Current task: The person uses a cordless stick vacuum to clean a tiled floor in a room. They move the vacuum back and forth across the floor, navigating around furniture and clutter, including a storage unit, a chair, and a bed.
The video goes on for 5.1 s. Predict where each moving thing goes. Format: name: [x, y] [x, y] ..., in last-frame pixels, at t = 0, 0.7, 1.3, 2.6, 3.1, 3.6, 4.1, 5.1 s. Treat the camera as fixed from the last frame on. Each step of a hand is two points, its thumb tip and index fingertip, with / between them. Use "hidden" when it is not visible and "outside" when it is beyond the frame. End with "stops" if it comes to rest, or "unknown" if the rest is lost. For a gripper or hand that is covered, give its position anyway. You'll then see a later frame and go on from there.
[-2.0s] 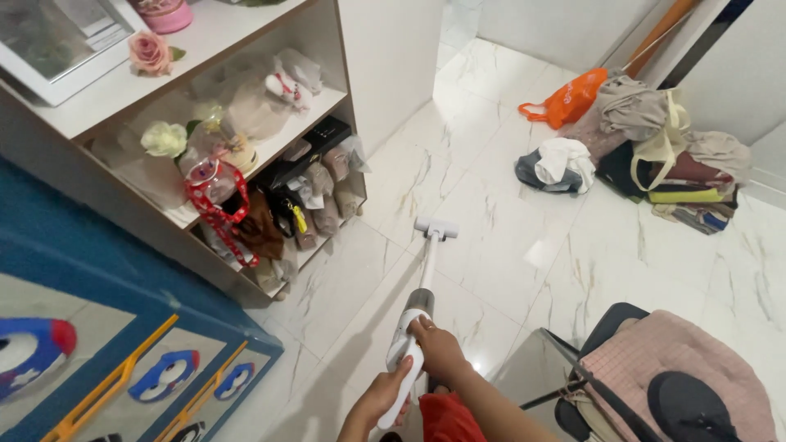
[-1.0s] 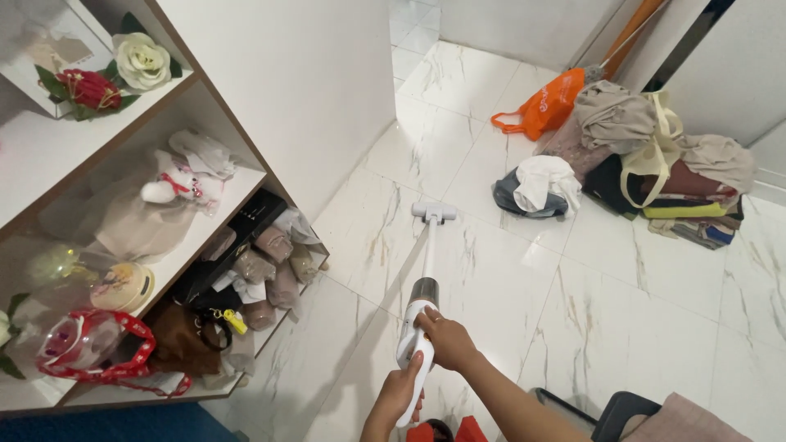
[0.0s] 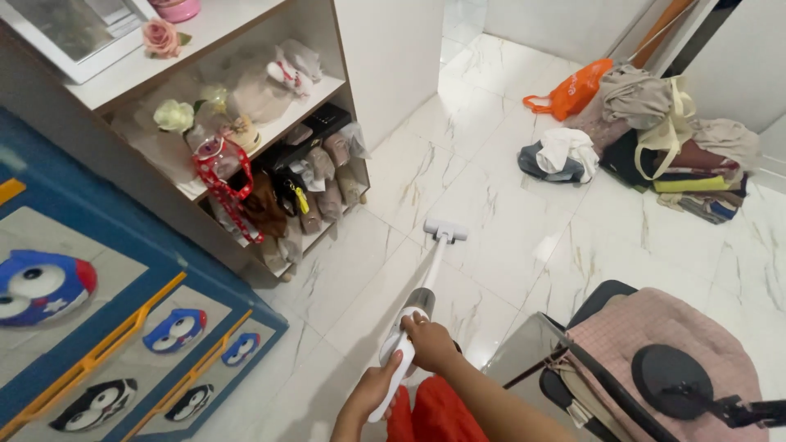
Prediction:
white cordless stick vacuum: [420, 302] [410, 310] [443, 200] [417, 366] outside outside outside outside
left hand: [398, 350]/[403, 391] [385, 367]/[382, 414] [433, 228]/[432, 259] [394, 438]/outside outside outside outside outside
right hand: [408, 346]/[408, 329] [399, 365]/[394, 341] [437, 256]/[435, 235] [407, 415]/[406, 398] outside outside outside outside

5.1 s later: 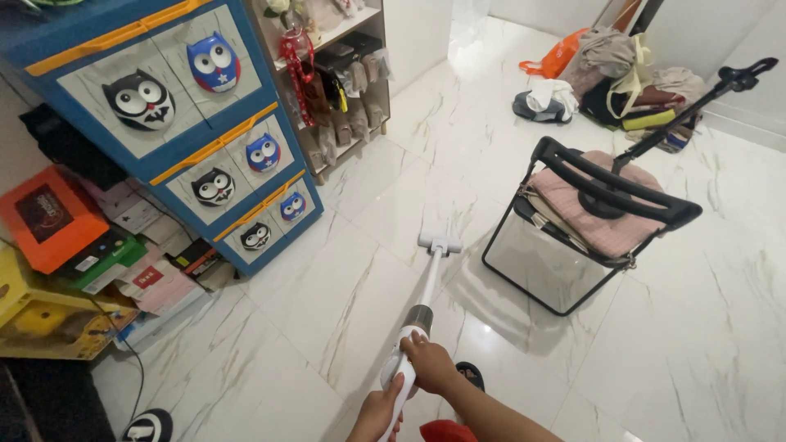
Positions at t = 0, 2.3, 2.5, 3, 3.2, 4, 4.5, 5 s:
white cordless stick vacuum: [419, 318] [430, 385] [433, 354] [436, 229] [433, 200] [391, 105] [397, 97] [435, 132]
left hand: [400, 372]/[401, 418] outside [435, 432]/outside [447, 266]/[458, 300] [444, 231]/[454, 262] [396, 119]/[401, 142] [409, 107]/[412, 124] [466, 153]/[462, 168]
right hand: [409, 372]/[405, 350] outside/[422, 435] [439, 417]/[426, 395] [444, 264]/[437, 259] [444, 229]/[436, 227] [406, 138]/[395, 123] [411, 135]/[407, 125] [436, 157]/[439, 151]

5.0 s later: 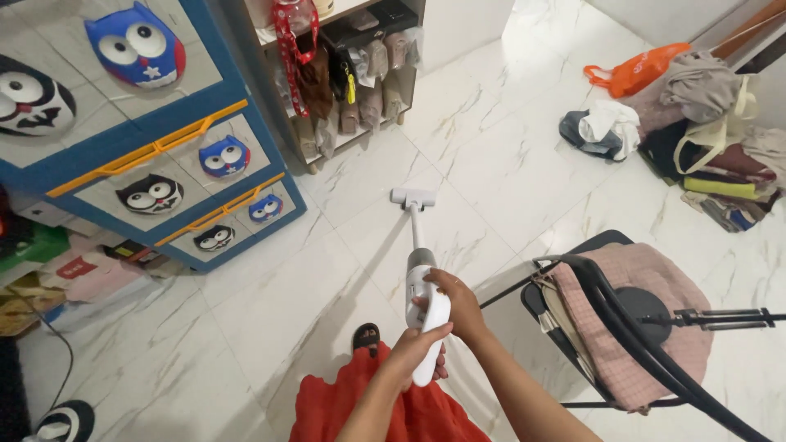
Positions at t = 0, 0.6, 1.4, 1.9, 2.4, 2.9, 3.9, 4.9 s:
white cordless stick vacuum: [421, 263] [432, 349] [396, 177] [386, 161] [398, 252] [393, 393] outside [423, 314]
left hand: [453, 326]/[441, 349] [466, 416]/outside [412, 228]/[412, 241] [400, 214]/[398, 225] [414, 295]/[422, 330] outside outside [406, 360]/[404, 411]
right hand: [414, 300]/[423, 280] [419, 373]/[431, 354] [386, 208]/[396, 201] [377, 192]/[388, 187] [389, 285]/[403, 276] [380, 431]/[398, 410] outside [384, 344]/[406, 334]

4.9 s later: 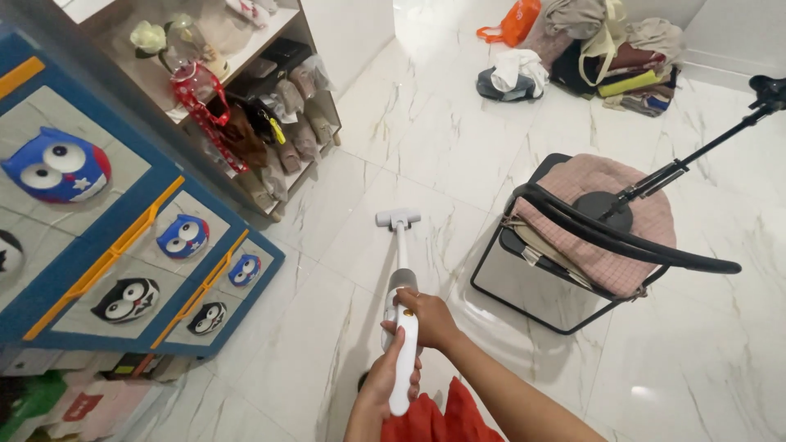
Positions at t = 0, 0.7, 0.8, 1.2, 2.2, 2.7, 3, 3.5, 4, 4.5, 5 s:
white cordless stick vacuum: [403, 282] [333, 165] [331, 157] [344, 169] [394, 372] outside outside outside [346, 406] [406, 280] [367, 267]
left hand: [401, 324]/[417, 368] [331, 188]/[334, 217] [330, 180]/[331, 210] [346, 196]/[348, 227] [391, 434]/outside outside outside outside outside [393, 322]/[387, 359] [336, 304]/[323, 338]
right hand: [382, 324]/[399, 309] [322, 197]/[339, 190] [322, 190]/[339, 184] [336, 204]/[352, 196] [372, 419]/[395, 399] outside outside outside [320, 438]/[348, 425] [383, 313]/[404, 309] [336, 297]/[360, 295]

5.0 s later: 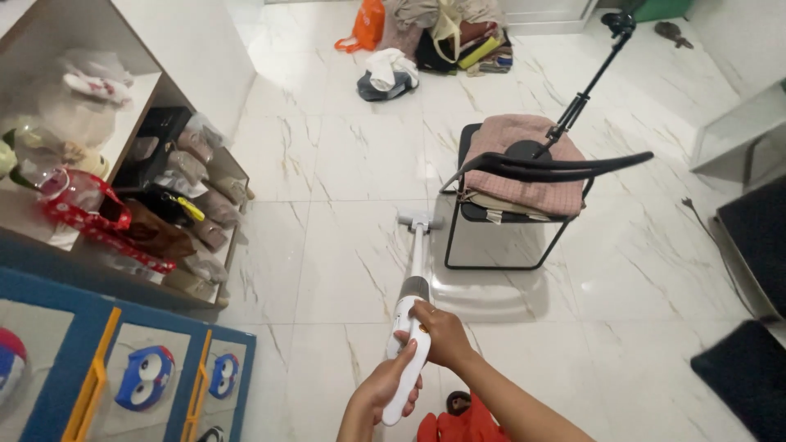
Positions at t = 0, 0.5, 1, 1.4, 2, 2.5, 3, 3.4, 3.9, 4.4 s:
white cordless stick vacuum: [415, 290] [306, 337] [322, 268] [346, 195] [341, 141] [289, 100] [267, 83] [316, 87] [347, 51] [320, 13]
left hand: [414, 338]/[420, 378] [262, 384]/[249, 438] [286, 300]/[276, 339] [308, 211]/[301, 240] [305, 140]/[287, 162] [250, 81]/[223, 95] [229, 54]/[201, 66] [278, 74]/[256, 87] [315, 38]/[293, 47] outside
right hand: [397, 334]/[417, 320] [268, 373]/[294, 363] [290, 298]/[315, 290] [314, 218]/[336, 219] [318, 158]/[332, 165] [276, 111]/[281, 118] [259, 99]/[261, 97] [297, 99]/[311, 109] [327, 60]/[334, 70] [311, 22]/[313, 32]

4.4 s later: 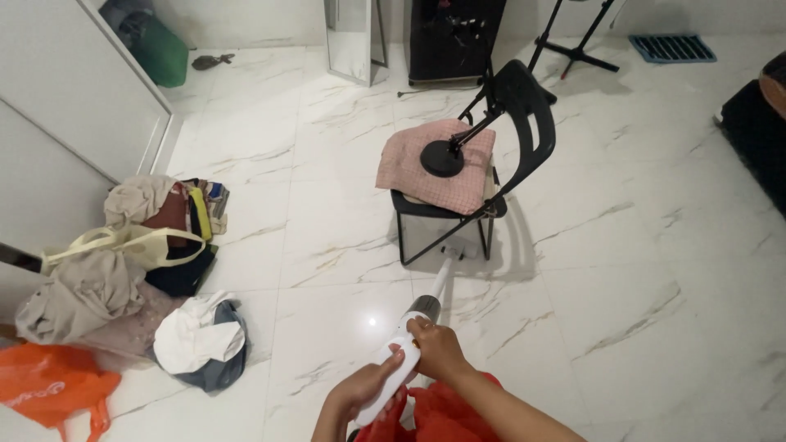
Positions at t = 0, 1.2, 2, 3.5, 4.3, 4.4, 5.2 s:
white cordless stick vacuum: [424, 309] [416, 357] [388, 342] [436, 307] outside outside [421, 372]
left hand: [405, 348]/[400, 398] [396, 393]/[381, 439] [363, 382]/[352, 432] [437, 359]/[433, 407] outside outside [404, 422]/outside
right hand: [395, 345]/[416, 339] [392, 384]/[418, 381] [361, 370]/[381, 363] [420, 357]/[434, 347] outside outside [392, 409]/[410, 405]

